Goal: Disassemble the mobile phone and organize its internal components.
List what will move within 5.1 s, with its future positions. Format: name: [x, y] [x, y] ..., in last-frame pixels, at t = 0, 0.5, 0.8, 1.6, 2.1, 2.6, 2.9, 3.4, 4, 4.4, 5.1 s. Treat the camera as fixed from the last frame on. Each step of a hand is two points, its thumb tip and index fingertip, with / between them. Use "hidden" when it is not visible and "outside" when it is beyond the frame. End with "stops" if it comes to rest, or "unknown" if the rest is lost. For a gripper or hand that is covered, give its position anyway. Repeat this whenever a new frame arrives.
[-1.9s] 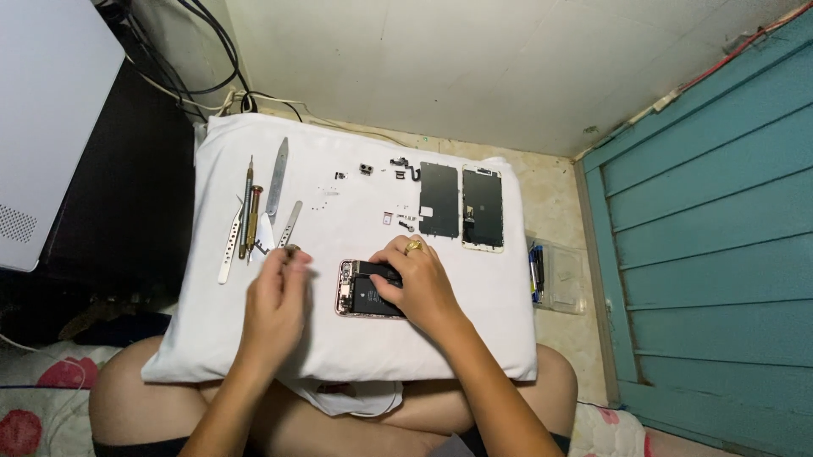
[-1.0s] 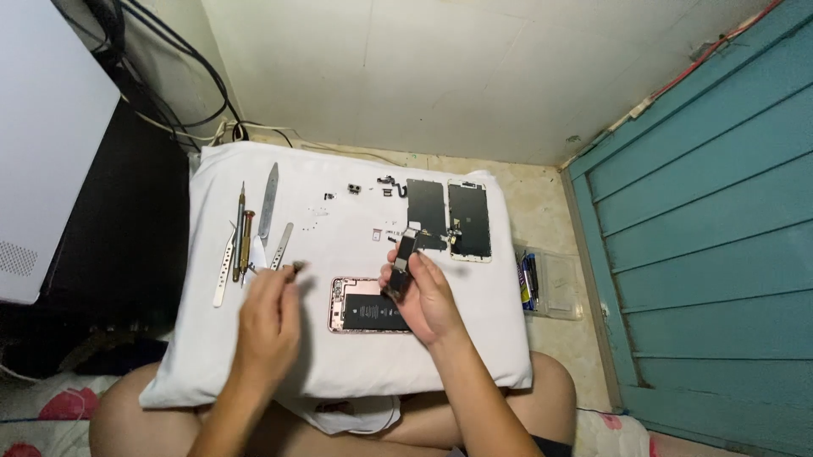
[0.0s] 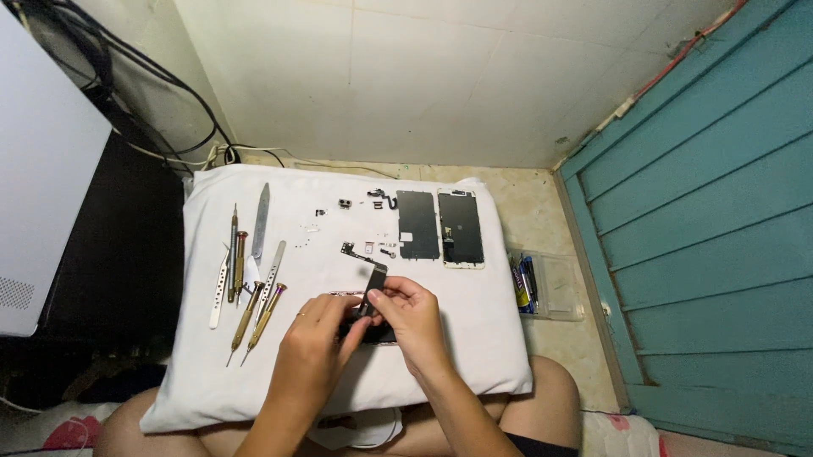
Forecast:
rose-gold phone housing with black battery: [372, 324] [372, 324] [381, 322] [391, 338] [391, 329] [393, 329] [391, 331] [388, 331] [386, 331] [374, 309] [369, 303]
L-shaped black logic board: [373, 284] [373, 260] [362, 247] [368, 247] [367, 248] [364, 247] [368, 249] [337, 214] stops
left hand: [367, 322]/[360, 306] [358, 295]/[355, 283] [356, 277]/[350, 266] [368, 279]/[354, 266] [354, 272]/[349, 267] [360, 265]/[337, 269] [353, 269]/[336, 274] [328, 231]/[307, 234] [299, 211]/[292, 209] [315, 219]/[314, 219] [313, 200]/[306, 202]
right hand: [370, 293]/[374, 287] [373, 278]/[375, 260] [376, 360]/[382, 299] [403, 360]/[404, 317] [400, 355]/[407, 315] [404, 354]/[406, 316] [404, 355]/[405, 314] [404, 354]/[405, 315] [402, 357]/[404, 312] [384, 338]/[386, 298] [376, 330]/[382, 301]

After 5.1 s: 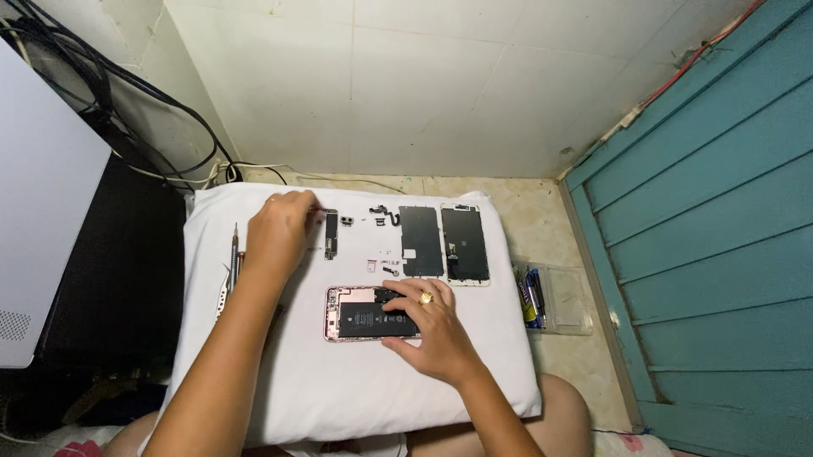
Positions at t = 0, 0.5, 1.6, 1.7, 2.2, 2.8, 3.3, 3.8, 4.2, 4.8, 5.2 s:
rose-gold phone housing with black battery: [373, 314] [373, 312] [379, 308] [379, 309] [381, 309] [378, 309] [364, 309] [374, 314] [375, 320] [376, 318] [393, 331]
left hand: [317, 212]/[310, 214] [351, 215]/[343, 210] [344, 340]/[341, 323] [355, 338]/[351, 306] [369, 328]/[364, 302] [354, 325]/[318, 289] [351, 312]/[352, 296] [359, 315]/[361, 297] [350, 315]/[348, 291] [363, 328]/[347, 286] [380, 331]/[369, 298]
right hand: [381, 341]/[387, 312] [380, 340]/[386, 311] [383, 337]/[396, 290] [384, 342]/[398, 290] [384, 341]/[407, 293] [384, 338]/[400, 284] [387, 328]/[391, 296] [403, 319]/[397, 303] [403, 321]/[400, 290] [401, 325]/[400, 290] [392, 316]/[393, 289]

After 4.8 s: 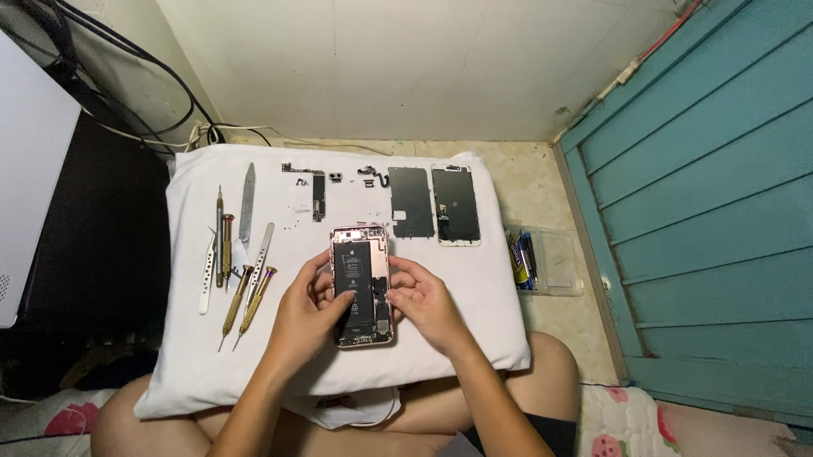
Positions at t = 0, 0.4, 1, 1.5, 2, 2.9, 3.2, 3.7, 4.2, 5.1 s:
rose-gold phone housing with black battery: [362, 287] [379, 299] [357, 293] [363, 293] [363, 290] [365, 290] [362, 288] [358, 291] [358, 291] [365, 291]
straight perforated metal tweezers: [259, 263] [259, 263] [259, 263] [259, 263] [259, 263] [256, 270] [248, 297] [262, 296] [287, 290] [300, 280]
left hand: [349, 297]/[332, 255] [366, 299]/[354, 267] [172, 266]/[179, 254] [195, 274]/[198, 260] [223, 227]/[209, 233] [228, 235]/[204, 209] [245, 282]/[251, 254] [283, 275]/[300, 272] [308, 274]/[308, 280] [323, 267]/[321, 276]
right hand: [387, 293]/[387, 258] [377, 284]/[379, 257] [362, 267]/[361, 256] [365, 269]/[369, 240] [368, 269]/[371, 241] [368, 267]/[373, 239] [366, 263]/[366, 245] [362, 268]/[365, 248] stops

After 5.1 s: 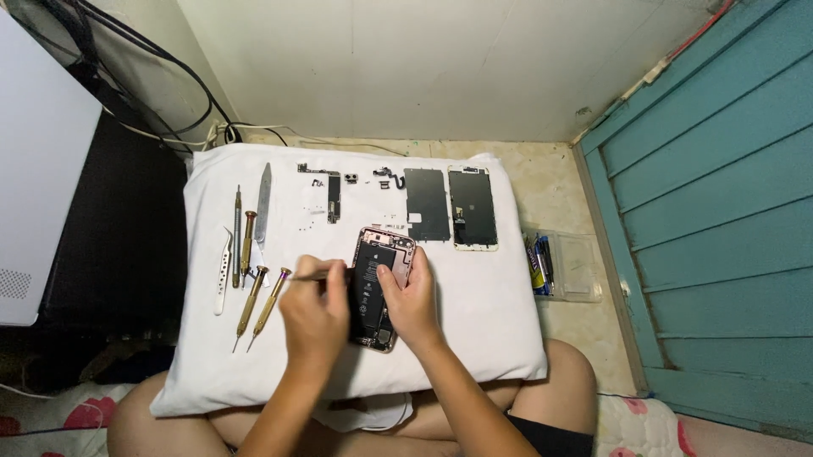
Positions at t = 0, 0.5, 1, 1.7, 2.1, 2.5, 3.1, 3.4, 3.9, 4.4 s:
straight perforated metal tweezers: [316, 277] [304, 277] [307, 286] [295, 288] [297, 293] [299, 288] [293, 294] [301, 293] [293, 290] [293, 290]
left hand: [339, 264]/[337, 274] [328, 264]/[330, 275] [334, 271]/[334, 279] [321, 273]/[322, 279] [318, 280]/[321, 285] [324, 275]/[325, 282] [317, 278]/[318, 286] [325, 278]/[324, 281] [319, 278]/[318, 285] [316, 277]/[316, 285]

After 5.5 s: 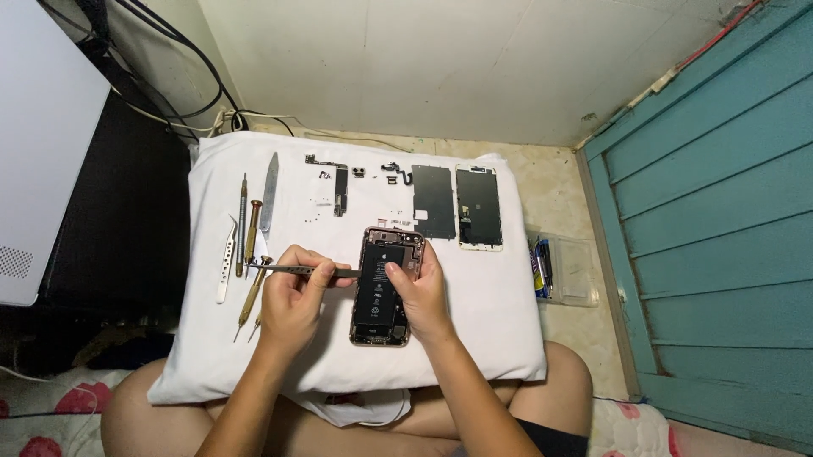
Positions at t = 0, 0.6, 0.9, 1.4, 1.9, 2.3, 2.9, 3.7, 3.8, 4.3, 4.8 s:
straight perforated metal tweezers: [305, 270] [305, 272] [314, 274] [305, 270] [307, 270] [307, 273] [320, 306] [329, 307] [312, 296] [311, 284] [315, 283]
left hand: [329, 262]/[328, 270] [330, 263]/[329, 273] [342, 267]/[338, 273] [327, 264]/[326, 273] [327, 263]/[326, 271] [325, 264]/[324, 273] [337, 293]/[340, 289] [348, 297]/[347, 300] [336, 284]/[337, 292] [332, 277]/[334, 285] [340, 277]/[341, 284]
right hand: [383, 266]/[396, 243] [383, 266]/[397, 242] [382, 266]/[399, 242] [382, 265]/[397, 241] [383, 265]/[397, 241] [382, 266]/[397, 242] [402, 257]/[415, 238] stops

